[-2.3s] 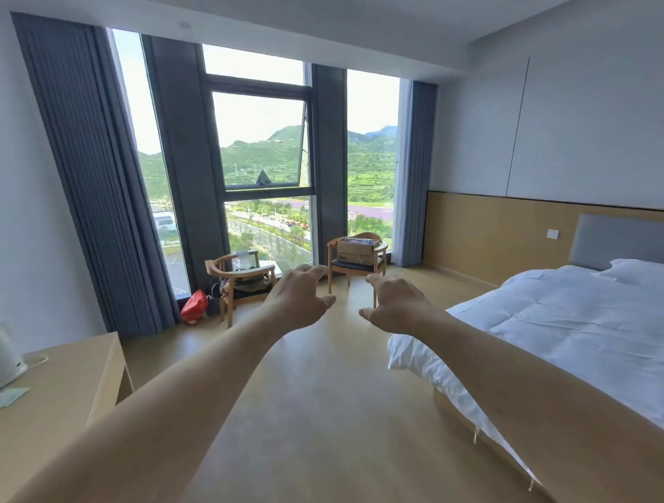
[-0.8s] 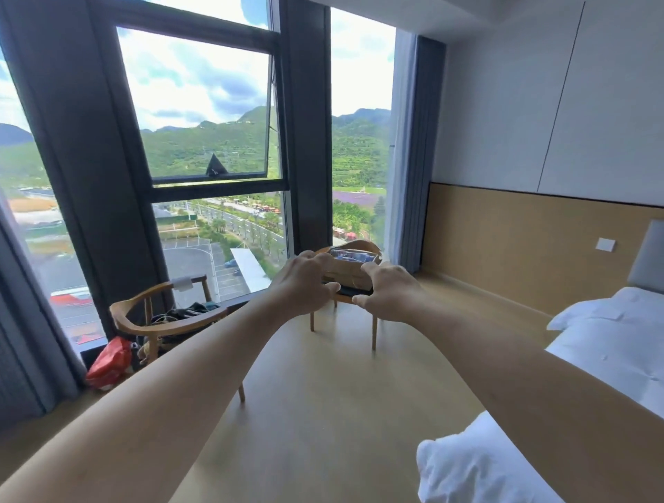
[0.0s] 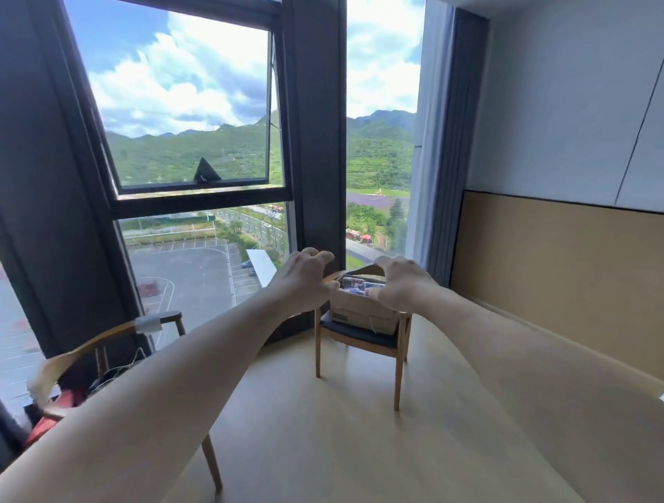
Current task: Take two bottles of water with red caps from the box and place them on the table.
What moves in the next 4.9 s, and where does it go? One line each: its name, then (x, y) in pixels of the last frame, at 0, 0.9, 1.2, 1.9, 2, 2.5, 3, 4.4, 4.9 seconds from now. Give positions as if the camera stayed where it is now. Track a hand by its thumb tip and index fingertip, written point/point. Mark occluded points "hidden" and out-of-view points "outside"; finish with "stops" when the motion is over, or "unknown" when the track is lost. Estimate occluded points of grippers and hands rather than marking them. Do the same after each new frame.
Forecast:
red-capped water bottle: hidden hidden (358, 291) (358, 291) (358, 291) (358, 291) (359, 293) (345, 243) (295, 232)
red-capped water bottle: hidden (350, 291) (350, 291) (350, 291) (350, 291) (350, 291) (348, 291) (362, 246) (320, 237)
left hand: (337, 282)/(331, 253) (338, 228)/(338, 218) (346, 229)/(347, 220) (363, 240)/(363, 238) (362, 247)/(361, 244) (350, 273)/(351, 272) (352, 283)/(356, 279) (352, 238)/(349, 238) (309, 220)/(305, 225)
right hand: (365, 292)/(373, 271) (350, 231)/(356, 224) (354, 232)/(361, 226) (368, 240)/(372, 238) (366, 248)/(372, 246) (355, 274)/(360, 277) (349, 290)/(355, 292) (360, 231)/(360, 239) (312, 226)/(312, 228)

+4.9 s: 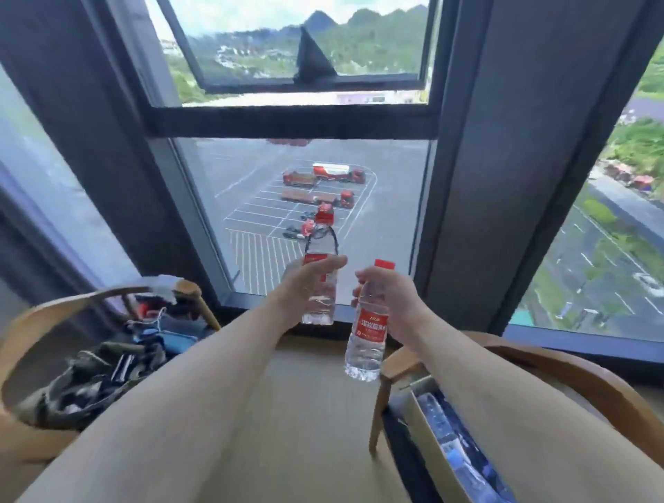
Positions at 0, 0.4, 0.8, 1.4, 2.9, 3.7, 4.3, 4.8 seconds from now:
red-capped water bottle: (321, 267) outside outside hidden hidden hidden hidden hidden
red-capped water bottle: (370, 323) (64, 387) outside outside hidden hidden hidden hidden
left hand: (350, 260)/(341, 264) (10, 322)/(22, 324) outside unknown
right hand: (355, 278)/(359, 283) (24, 347)/(47, 338) outside unknown

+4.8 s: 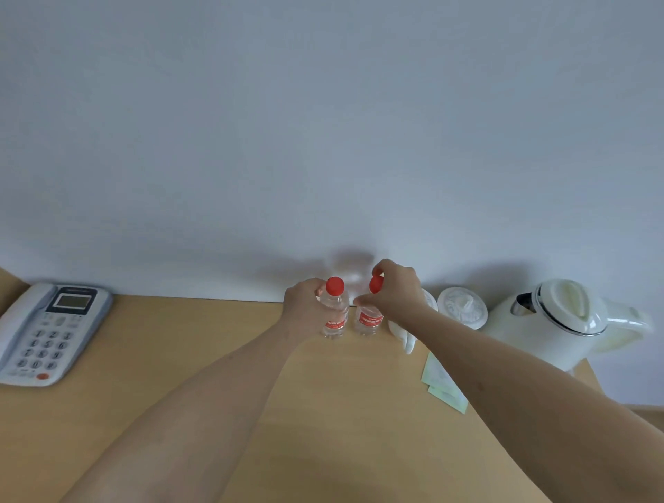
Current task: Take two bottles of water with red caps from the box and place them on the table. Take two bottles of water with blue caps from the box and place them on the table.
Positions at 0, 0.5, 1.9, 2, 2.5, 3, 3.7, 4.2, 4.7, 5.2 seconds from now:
red-capped water bottle: (333, 310) (347, 296) (346, 332) (346, 332) hidden hidden hidden hidden hidden hidden
red-capped water bottle: (369, 310) (374, 300) (383, 334) (383, 334) hidden hidden hidden hidden hidden hidden
left hand: (348, 306)/(333, 294) (359, 301)/(343, 281) outside outside unknown
right hand: (355, 301)/(374, 283) (354, 294)/(380, 274) outside outside unknown

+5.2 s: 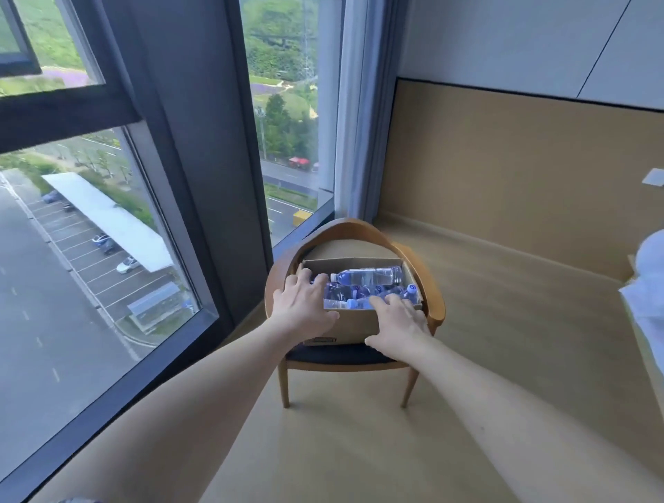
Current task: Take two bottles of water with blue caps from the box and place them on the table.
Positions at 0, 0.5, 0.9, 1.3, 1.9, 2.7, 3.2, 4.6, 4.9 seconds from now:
blue-capped water bottle: (365, 304) (365, 304) (365, 304) (376, 301) (372, 293) (371, 282) (362, 281) (249, 295) (126, 419)
blue-capped water bottle: hidden hidden (377, 285) (382, 293) (387, 292) (383, 287) (385, 288) (295, 277) (196, 347)
left hand: (337, 310)/(324, 277) (336, 282)/(327, 262) (356, 282)/(345, 272) (372, 305)/(362, 302) (375, 296)/(365, 299) (366, 278)/(361, 283) (363, 279)/(358, 280) (257, 268)/(246, 281) (125, 371)/(110, 390)
right hand: (365, 337)/(370, 299) (370, 299)/(367, 277) (384, 282)/(376, 274) (386, 292)/(379, 292) (380, 297)/(373, 298) (387, 290)/(369, 295) (380, 294)/(372, 298) (254, 270)/(269, 265) (132, 357)/(143, 349)

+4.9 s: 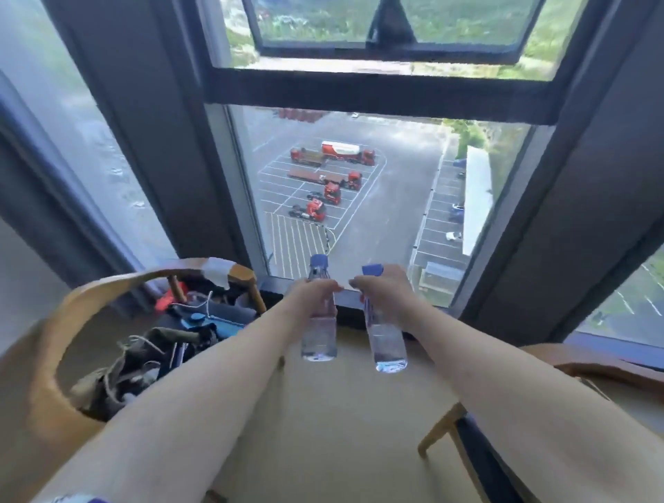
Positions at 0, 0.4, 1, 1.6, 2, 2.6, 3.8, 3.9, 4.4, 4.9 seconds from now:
blue-capped water bottle: (319, 311) (32, 398) outside hidden hidden hidden hidden hidden hidden hidden
blue-capped water bottle: (384, 322) (144, 351) outside hidden hidden hidden hidden hidden hidden hidden
left hand: (343, 288)/(331, 289) (65, 352)/(54, 358) outside unknown
right hand: (351, 285)/(360, 287) (81, 335)/(91, 338) outside unknown

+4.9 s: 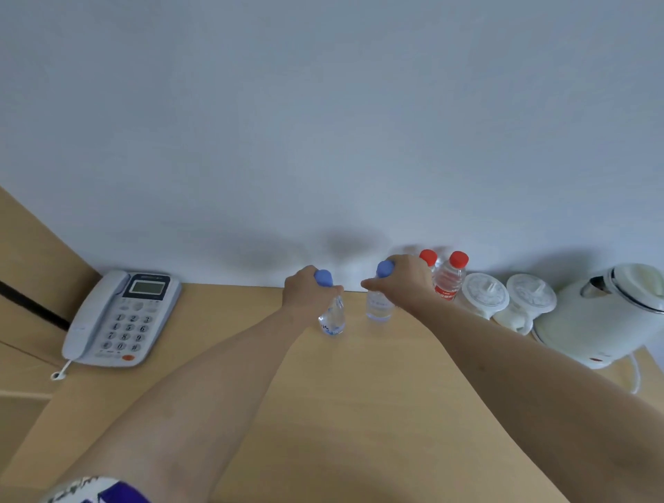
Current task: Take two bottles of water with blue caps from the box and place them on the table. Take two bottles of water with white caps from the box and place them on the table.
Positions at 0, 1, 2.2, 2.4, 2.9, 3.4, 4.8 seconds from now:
blue-capped water bottle: (330, 306) (358, 284) (363, 280) (359, 286) (359, 286) (359, 286) hidden
blue-capped water bottle: (380, 296) (383, 281) (388, 281) (388, 285) (388, 285) (388, 285) hidden
left hand: (337, 287)/(323, 284) (358, 270)/(357, 259) (365, 269)/(357, 246) (364, 260)/(353, 231) (382, 265)/(379, 229) (564, 403)/(575, 347) unknown
right hand: (365, 283)/(385, 280) (398, 264)/(391, 260) (399, 266)/(391, 252) (392, 262)/(385, 234) (408, 283)/(413, 261) (595, 442)/(618, 393) unknown

